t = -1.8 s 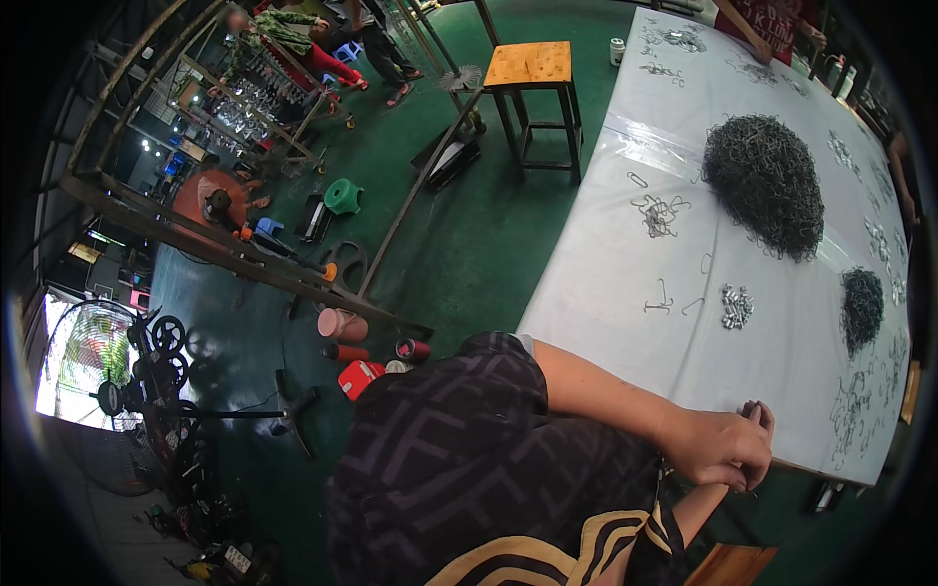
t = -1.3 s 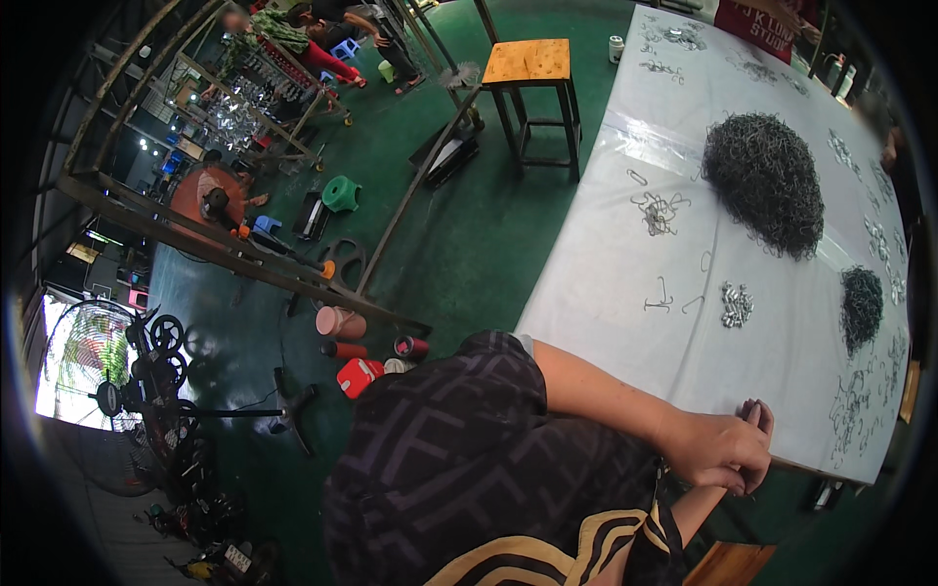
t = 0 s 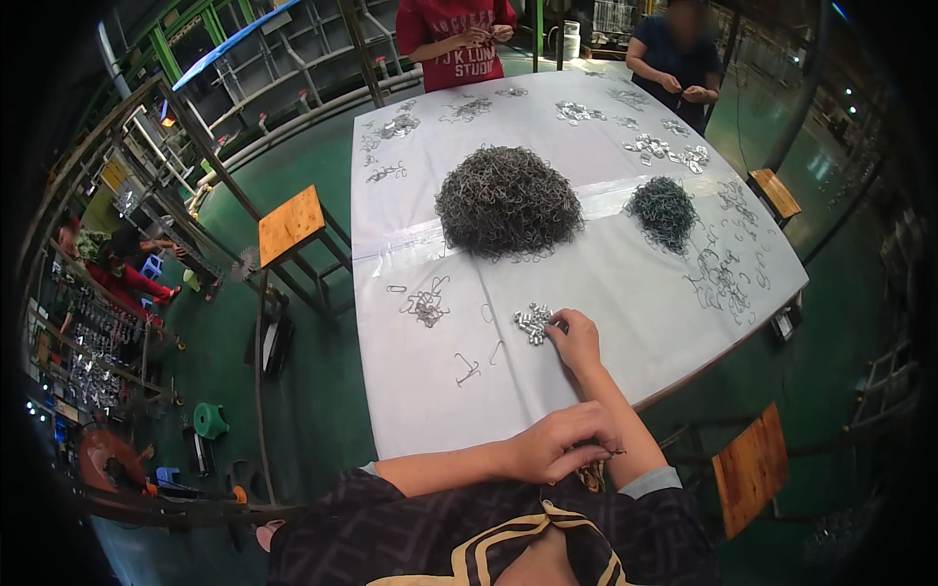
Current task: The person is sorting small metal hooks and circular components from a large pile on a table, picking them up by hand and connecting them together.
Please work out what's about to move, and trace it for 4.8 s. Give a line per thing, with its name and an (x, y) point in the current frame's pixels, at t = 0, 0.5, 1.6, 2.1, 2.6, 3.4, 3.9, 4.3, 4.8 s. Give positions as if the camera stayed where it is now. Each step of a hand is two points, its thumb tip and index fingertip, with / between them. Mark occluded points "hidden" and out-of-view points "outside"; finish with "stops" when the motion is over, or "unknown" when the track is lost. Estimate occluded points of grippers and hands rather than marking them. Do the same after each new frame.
chain of metal hooks and sleeves: (604, 460) (615, 461) (625, 469) (631, 445) (623, 429) (638, 408) (619, 418) (616, 421) (610, 432)
small silver metal sleeve: hidden (565, 323) (650, 371) (655, 400) (640, 410) (655, 395) (634, 406) (633, 406) (631, 426)
left hand: (602, 455)/(610, 451) (615, 458)/(618, 452) (616, 461)/(626, 459) (620, 436)/(630, 434) (618, 424)/(621, 418) (622, 419)/(619, 411) (613, 416)/(618, 408) (609, 419)/(610, 414) (583, 400)/(593, 391)
right hand: (551, 330)/(556, 322) (567, 322)/(571, 321) (656, 374)/(650, 360) (663, 402)/(657, 387) (644, 411)/(646, 386) (665, 395)/(664, 373) (646, 405)/(648, 380) (636, 407)/(638, 380) (632, 431)/(635, 404)

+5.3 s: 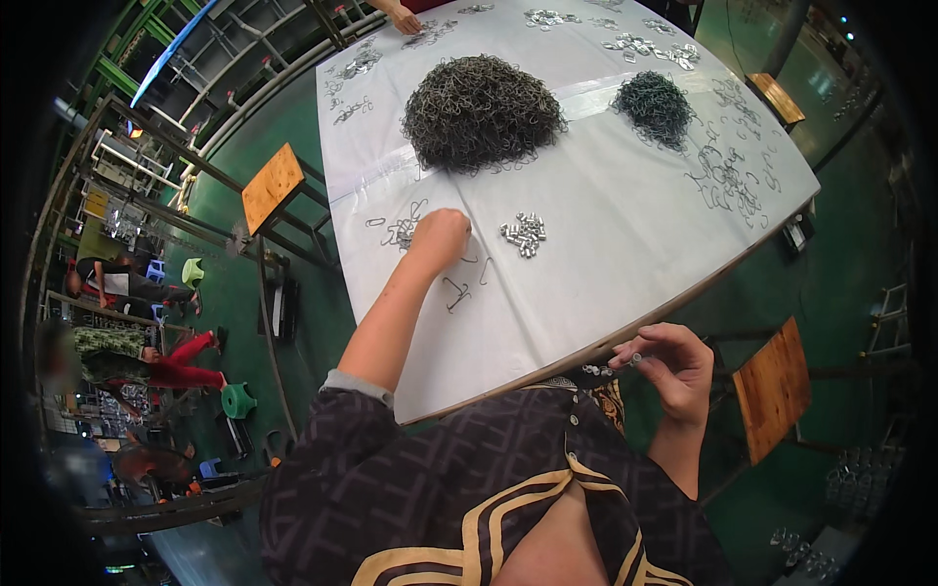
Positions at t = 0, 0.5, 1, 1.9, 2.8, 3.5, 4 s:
small silver metal sleeve: (635, 359) (640, 355) (635, 352) (640, 346) (620, 345) (612, 346) hidden
left hand: (462, 231)/(462, 232) (480, 171)/(480, 172) (469, 176)/(465, 177) (475, 166)/(472, 164) (607, 344)/(605, 334) (596, 348)/(601, 338) (593, 366)/(601, 361)
right hand: (635, 363)/(639, 333) (641, 362)/(644, 332) (638, 354)/(640, 324) (647, 347)/(650, 311) (626, 348)/(630, 310) (617, 353)/(624, 304) (576, 259)/(572, 249)

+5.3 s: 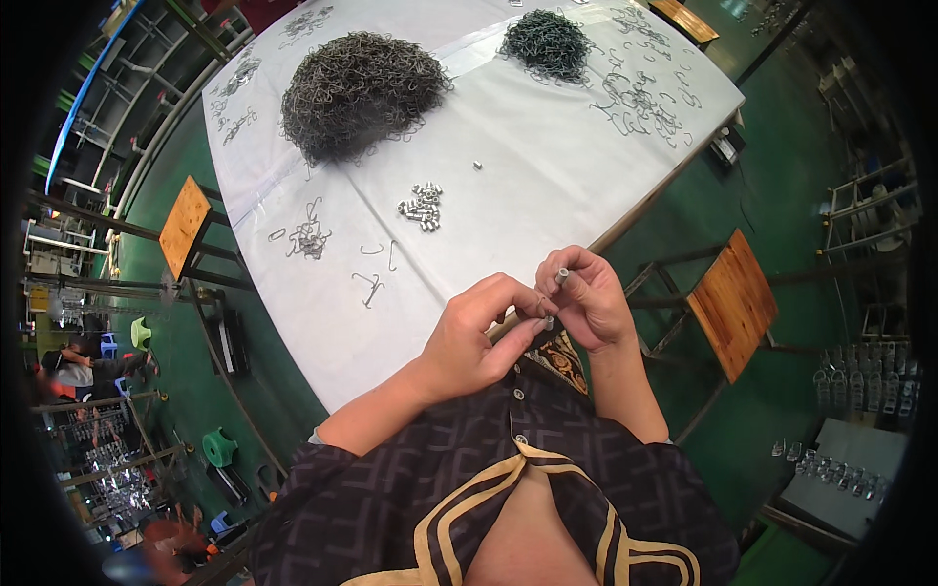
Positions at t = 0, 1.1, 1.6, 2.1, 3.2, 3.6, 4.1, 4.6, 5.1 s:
chain of metal hooks and sleeves: (541, 331) (561, 320) (611, 292) (552, 323) hidden hidden hidden (604, 290) (570, 326)
small silver metal sleeve: (561, 274) (603, 297) (605, 260) (594, 298) hidden hidden hidden hidden (653, 286)
left hand: (535, 325)/(538, 314) (488, 167)/(491, 152) (440, 170)/(441, 165) (425, 207)/(421, 198) (475, 181)/(476, 183) (477, 182)/(475, 184) (474, 186)/(471, 184) (468, 188)/(467, 188) (453, 199)/(454, 199)
right hand: (568, 276)/(557, 271) (598, 301)/(588, 293) (613, 271)/(598, 264) (585, 300)/(577, 296) (597, 258)/(584, 228) (608, 253)/(594, 209) (645, 248)/(631, 185) (691, 260)/(683, 218) (656, 293)/(653, 285)

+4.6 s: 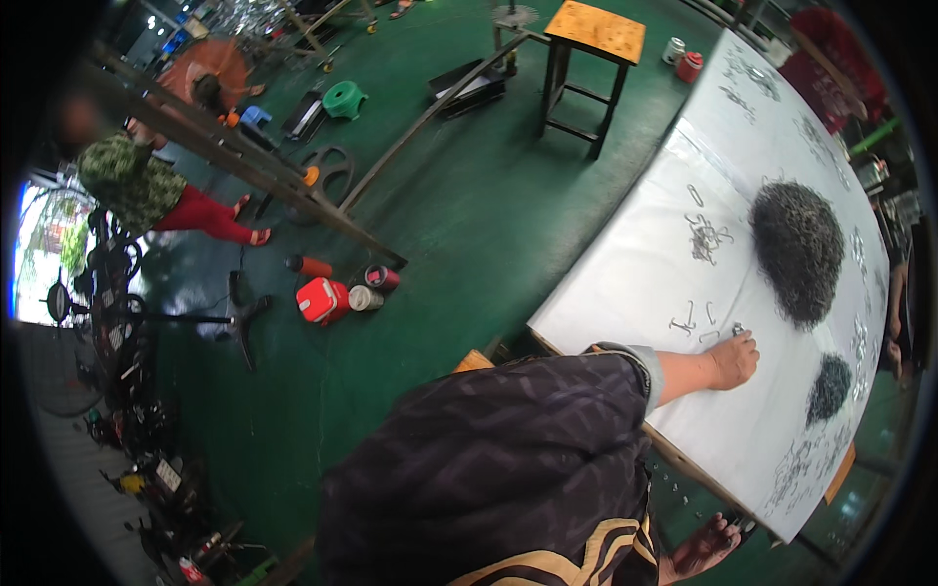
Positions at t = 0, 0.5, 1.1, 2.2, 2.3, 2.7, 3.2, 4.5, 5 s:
chain of metal hooks and sleeves: (680, 495) (680, 495) (692, 499) (708, 507) (710, 512) (705, 506) (707, 503) (725, 489) (721, 492)
small silver metal sleeve: hidden (718, 540) (708, 527) (713, 513) (713, 513) (707, 502) hidden hidden hidden
left hand: (745, 370)/(742, 366) (739, 361)/(737, 360) (744, 266)/(744, 261) (726, 494)/(726, 492) (722, 501)/(721, 498) (718, 501)/(718, 497) stops
right hand: (718, 550)/(737, 533) (716, 544)/(717, 538) (709, 529)/(707, 523) (714, 518)/(714, 507) (714, 519)/(714, 507) (708, 509)/(709, 496) (726, 427)/(731, 419) (715, 367)/(726, 368) (718, 367)/(725, 368)

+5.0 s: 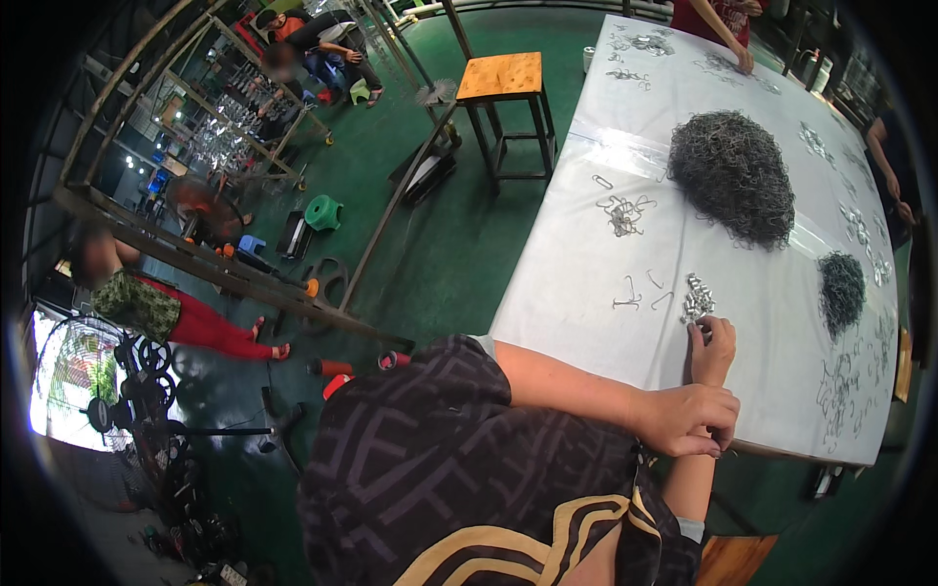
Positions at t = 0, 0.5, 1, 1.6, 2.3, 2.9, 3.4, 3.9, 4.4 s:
small silver metal sleeve: hidden hidden hidden (749, 372) (759, 407) (756, 417) (752, 437) (743, 464) (735, 460)
left hand: (710, 452)/(713, 446) (710, 453)/(713, 448) (708, 452)/(710, 447) (707, 460)/(712, 453) (726, 431)/(729, 428) (731, 421)/(733, 417) (726, 409)/(732, 406) (672, 195)/(670, 195) (686, 201)/(685, 202)
right hand: (694, 327)/(701, 325) (695, 326)/(701, 322) (711, 331)/(713, 331) (752, 375)/(750, 366) (764, 410)/(758, 397) (753, 419)/(757, 410) (750, 439)/(754, 430) (744, 465)/(744, 458) (735, 464)/(736, 453)

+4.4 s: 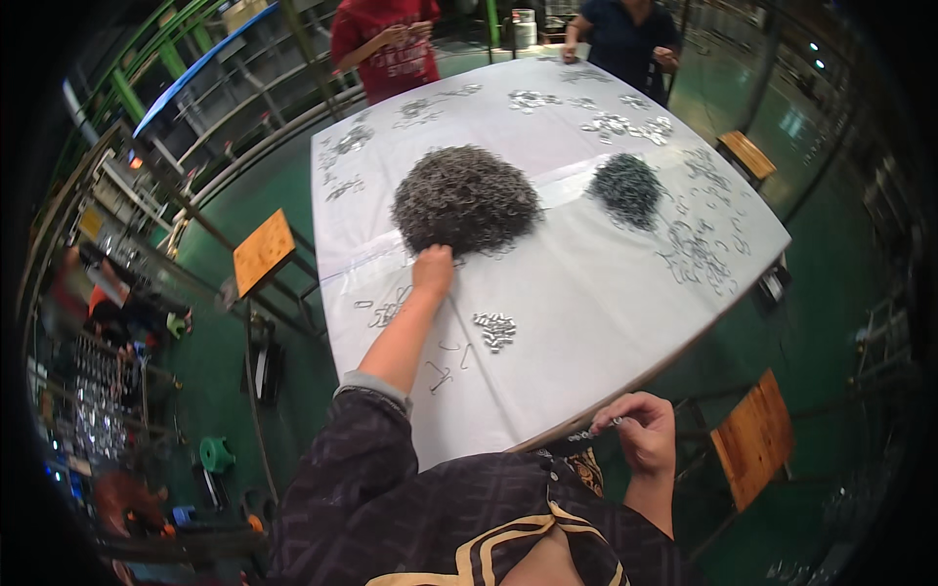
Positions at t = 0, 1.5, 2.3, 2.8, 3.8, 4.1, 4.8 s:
chain of metal hooks and sleeves: (586, 434) (594, 439) (588, 440) (585, 437) (597, 432) (607, 434) (597, 470)
small silver metal sleeve: (617, 422) (642, 420) (637, 417) (624, 419) (609, 418) (617, 428) hidden
wire hook: hidden hidden hidden (493, 291) (613, 410) (618, 425) (604, 465)
left hand: (443, 259)/(444, 260) (492, 261)/(489, 260) (461, 273)/(465, 275) (492, 291)/(494, 294) (599, 417)/(602, 413) (606, 430)/(612, 424) (586, 464)/(593, 465)
right hand: (619, 425)/(614, 416) (641, 421)/(641, 414) (639, 418)/(637, 411) (628, 421)/(623, 412) (613, 421)/(608, 411) (617, 430)/(615, 417) (538, 359)/(538, 350)

